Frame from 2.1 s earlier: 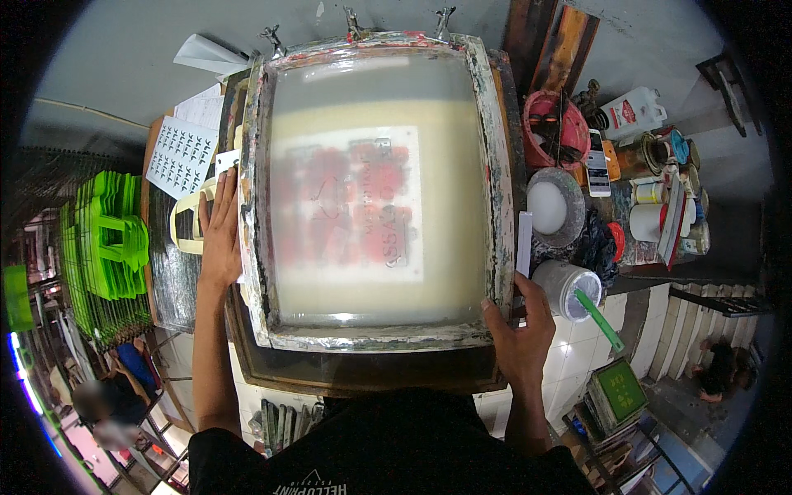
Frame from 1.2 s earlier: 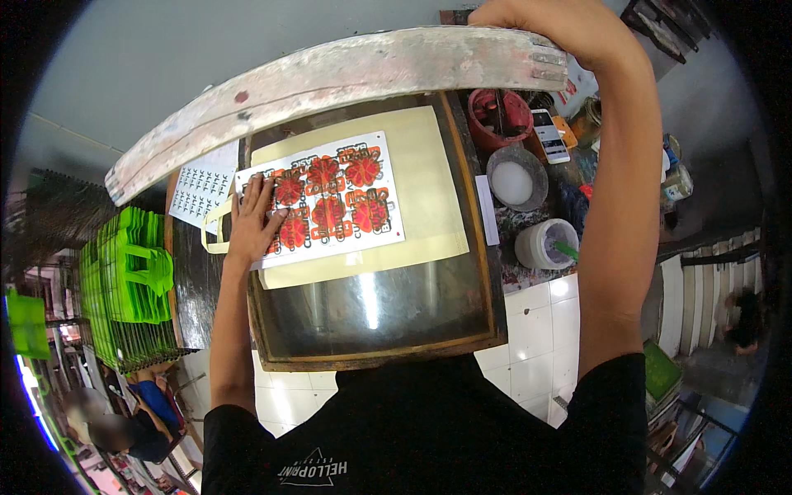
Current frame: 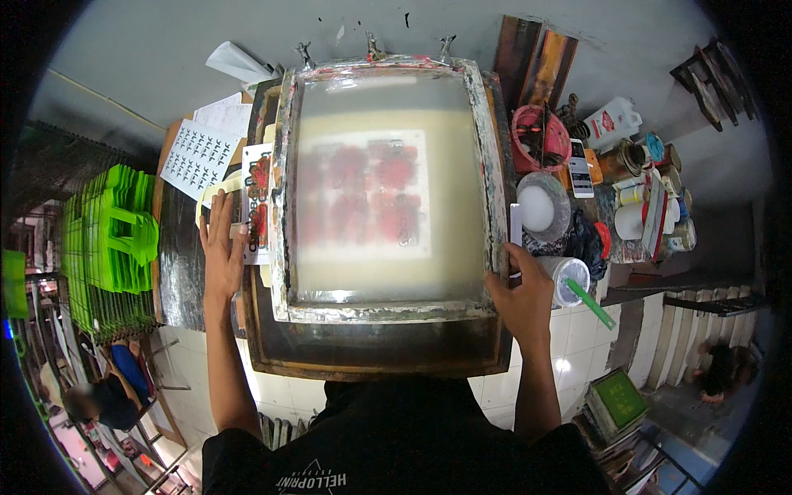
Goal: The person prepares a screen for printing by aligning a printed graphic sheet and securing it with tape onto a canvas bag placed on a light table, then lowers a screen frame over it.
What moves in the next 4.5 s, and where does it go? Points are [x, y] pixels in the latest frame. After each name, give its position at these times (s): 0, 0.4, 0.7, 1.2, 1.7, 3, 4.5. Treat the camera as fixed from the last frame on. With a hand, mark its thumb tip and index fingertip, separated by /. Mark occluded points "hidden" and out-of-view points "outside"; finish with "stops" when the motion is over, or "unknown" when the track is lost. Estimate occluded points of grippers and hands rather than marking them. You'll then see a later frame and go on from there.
cream canvas tote bag: [363, 222] [366, 198] stops

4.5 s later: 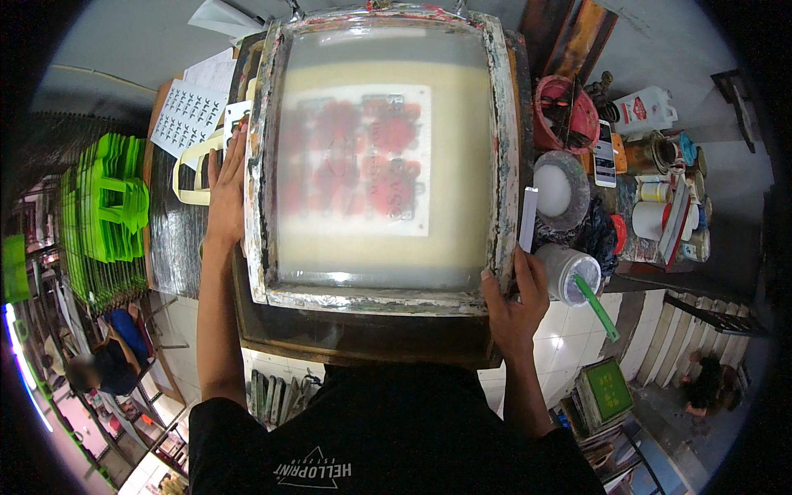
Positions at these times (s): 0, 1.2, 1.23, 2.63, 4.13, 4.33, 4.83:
left hand: [269, 181]/[257, 132] [265, 177]/[255, 131] [265, 177]/[255, 131] [274, 207]/[246, 167] [308, 216]/[275, 166] stops
right hand: [489, 276]/[516, 243] [488, 276]/[513, 243] [488, 276]/[513, 243] outside outside [308, 4]/outside outside

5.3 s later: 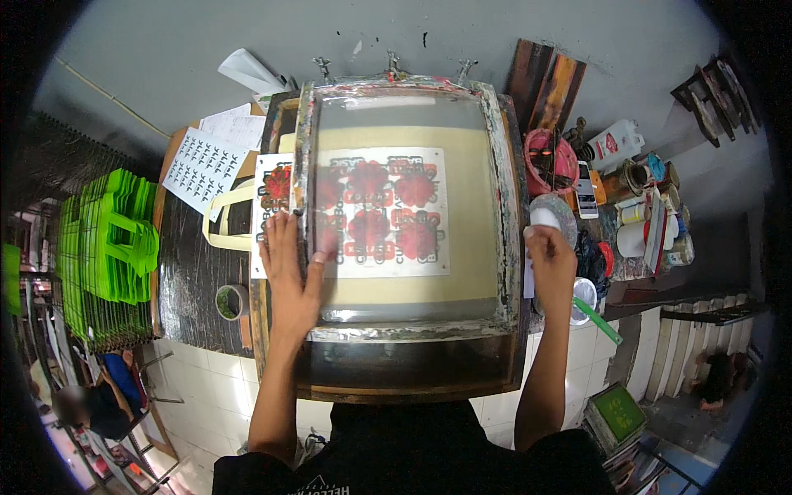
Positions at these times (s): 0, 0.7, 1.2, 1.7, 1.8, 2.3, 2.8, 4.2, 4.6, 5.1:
left hand: [319, 256]/[291, 218] [284, 226]/[284, 190] [283, 216]/[278, 179] [291, 229]/[275, 191] [290, 232]/[275, 191] [284, 235]/[269, 195] stops
right hand: [530, 234]/[532, 233] [499, 281]/[521, 244] [497, 283]/[521, 242] [501, 287]/[521, 250] [501, 287]/[522, 249] [501, 288]/[523, 251] stops

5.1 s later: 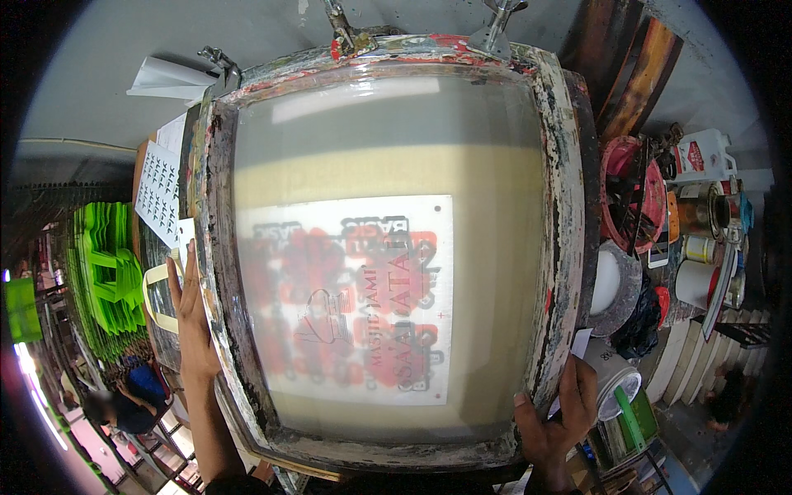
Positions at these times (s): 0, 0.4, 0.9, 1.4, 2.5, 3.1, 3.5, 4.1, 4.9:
left hand: [227, 312]/[211, 258] [229, 308]/[212, 256] [231, 307]/[212, 256] [230, 309]/[216, 255] [186, 288]/[176, 238] [415, 305]/[432, 243] [423, 292]/[431, 241] [424, 283]/[432, 235] [429, 325]/[425, 232]
right hand: [522, 404]/[566, 351] [521, 400]/[566, 351] [523, 403]/[566, 350] [468, 359]/[489, 286] [436, 332]/[465, 259] [460, 290]/[464, 246] [466, 197]/[474, 191] [468, 208]/[488, 185] [461, 210]/[483, 175]

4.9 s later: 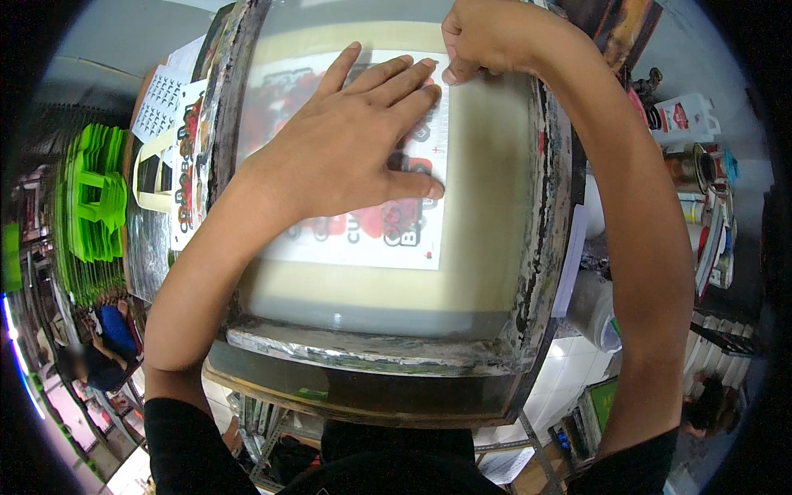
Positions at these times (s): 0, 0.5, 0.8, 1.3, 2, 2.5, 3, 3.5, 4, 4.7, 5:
left hand: [422, 182]/[425, 86] [226, 330]/[169, 242] [260, 346]/[192, 263] [268, 327]/[208, 257] [256, 327]/[209, 263] stops

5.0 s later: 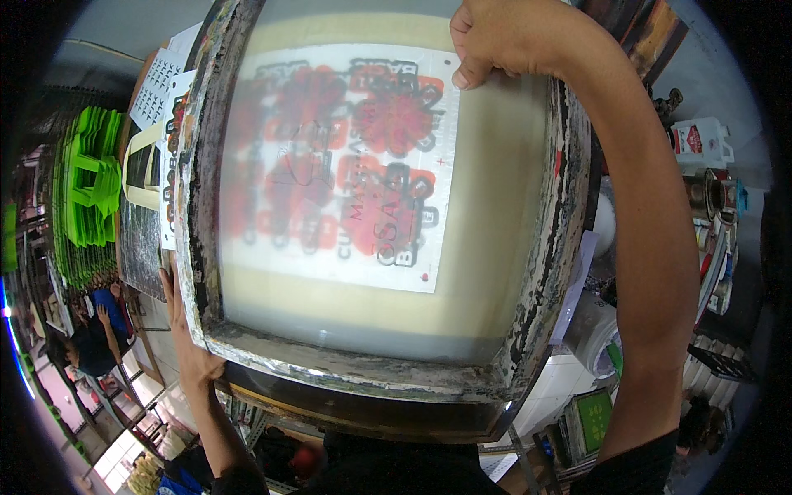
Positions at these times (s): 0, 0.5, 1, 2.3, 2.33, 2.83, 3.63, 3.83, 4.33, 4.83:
left hand: [240, 331]/[193, 265] [235, 389]/[176, 273] [415, 354]/[449, 242] [248, 329]/[193, 256] [247, 329]/[193, 256] [241, 329]/[196, 260] [249, 337]/[192, 259] [242, 381]/[165, 266] [415, 351]/[451, 239] [414, 355]/[448, 240]

